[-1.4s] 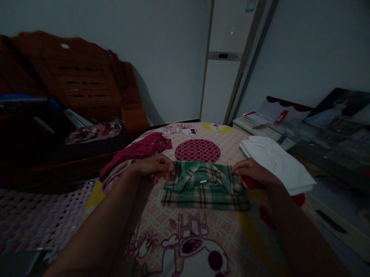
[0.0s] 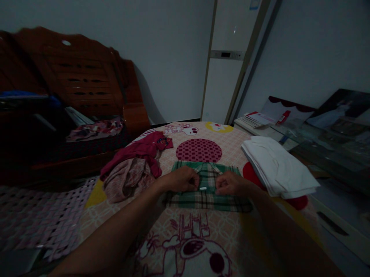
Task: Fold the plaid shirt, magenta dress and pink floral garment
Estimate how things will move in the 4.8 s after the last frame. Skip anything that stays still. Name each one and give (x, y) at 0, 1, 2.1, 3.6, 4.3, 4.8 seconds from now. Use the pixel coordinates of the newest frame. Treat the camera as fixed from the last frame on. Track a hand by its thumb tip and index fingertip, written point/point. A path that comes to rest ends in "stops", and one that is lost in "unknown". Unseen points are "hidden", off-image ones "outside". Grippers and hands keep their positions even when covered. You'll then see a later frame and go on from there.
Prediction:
green plaid shirt: (207, 187) (207, 188) (205, 187) (206, 186) (205, 186) (212, 173)
left hand: (194, 188)/(197, 190) (205, 186)/(221, 184) (179, 157)/(182, 158) (180, 161)/(178, 162) (182, 166)/(178, 164) (188, 149)/(183, 150)
right hand: (217, 191)/(221, 192) (217, 168)/(213, 169) (212, 174)/(208, 161) (235, 166)/(237, 169) (232, 168)/(232, 166) (244, 162)/(247, 161)

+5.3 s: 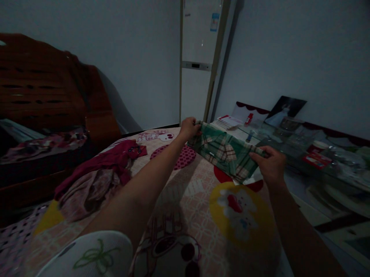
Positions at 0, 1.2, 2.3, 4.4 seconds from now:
green plaid shirt: (224, 152) (239, 158) stops
magenta dress: (105, 162) hidden (95, 165) (166, 154)
right hand: (251, 152)/(255, 151) (190, 167)/(189, 168) (179, 168)/(181, 156) (205, 152)/(206, 150)

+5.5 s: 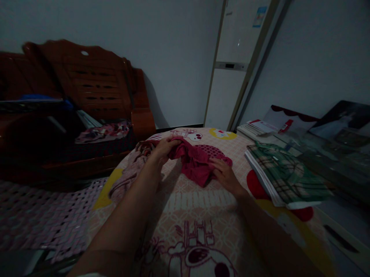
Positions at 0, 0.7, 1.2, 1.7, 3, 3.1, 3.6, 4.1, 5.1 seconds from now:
magenta dress: (195, 162) (201, 167) (204, 166) (209, 165) (219, 166) (216, 170) (215, 161) (214, 163) (221, 151)
left hand: (183, 142)/(183, 138) (185, 149)/(182, 152) (184, 160)/(188, 150) (188, 143)/(188, 142) (191, 167)/(194, 156) (183, 170)/(183, 165) (195, 145)/(196, 141) (190, 148)/(193, 145) (188, 137)/(187, 133)
right hand: (215, 169)/(208, 164) (228, 156)/(231, 163) (235, 159)/(238, 159) (238, 153)/(241, 154) unknown

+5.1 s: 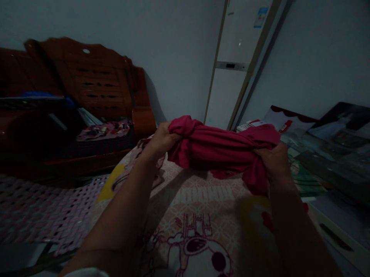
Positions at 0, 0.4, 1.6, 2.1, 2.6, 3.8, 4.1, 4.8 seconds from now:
magenta dress: (220, 149) (217, 179) (200, 200) (198, 198) stops
left hand: (188, 135)/(187, 132) (171, 125)/(174, 115) (173, 136)/(173, 137) (170, 149)/(170, 149) (168, 157)/(167, 157) (167, 154)/(173, 150) (162, 148)/(166, 140) (162, 152)/(160, 146)
right hand: (249, 148)/(254, 140) (270, 137)/(269, 122) (235, 139)/(233, 138) (235, 159)/(239, 163) (246, 151)/(245, 150) (247, 164)/(247, 164) (246, 165)/(246, 166) (246, 165)/(246, 166)

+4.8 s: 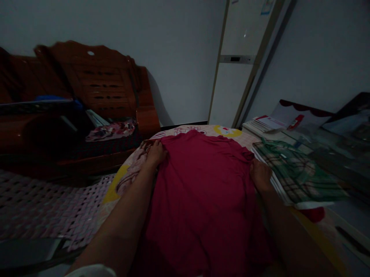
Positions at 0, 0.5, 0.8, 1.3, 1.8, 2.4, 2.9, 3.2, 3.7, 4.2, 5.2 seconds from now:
magenta dress: (204, 196) (203, 194) (203, 195) (203, 192) (207, 197) (210, 199) (209, 199) (211, 199) (219, 199) (222, 195) (228, 195)
left hand: (166, 151)/(164, 145) (165, 143)/(165, 135) (166, 158)/(165, 162) (158, 196)/(151, 200) (155, 204)/(155, 199) (144, 213)/(144, 197) (146, 228)/(147, 199) (142, 238)/(148, 206) (184, 267)/(192, 253) (162, 151)/(164, 149) (190, 145)/(196, 143)
right hand: (254, 164)/(253, 165) (253, 163)/(254, 164) (251, 178)/(254, 183) (243, 212)/(252, 222) (286, 206)/(290, 212) (316, 214)/(311, 212) (248, 215)/(247, 217) (203, 266)/(208, 261) (187, 213)/(180, 208) (188, 229)/(179, 216) (205, 251)/(187, 236)

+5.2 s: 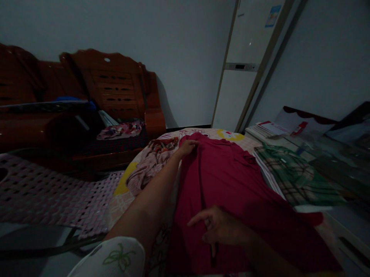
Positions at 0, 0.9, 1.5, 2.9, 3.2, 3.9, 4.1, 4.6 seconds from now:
magenta dress: (229, 195) (229, 196) (230, 195) (230, 195) (230, 196) (230, 195) (229, 194) (213, 196)
left hand: (194, 147)/(200, 145) (193, 160)/(198, 156) (206, 159)/(206, 157) (187, 154)/(187, 147) unknown
right hand: (205, 245)/(188, 230) (208, 247)/(194, 237) (209, 247)/(192, 237) (178, 272)/(174, 260) (167, 275)/(173, 258) (179, 255)/(181, 254) (180, 258)/(173, 256) (138, 266)/(126, 259)

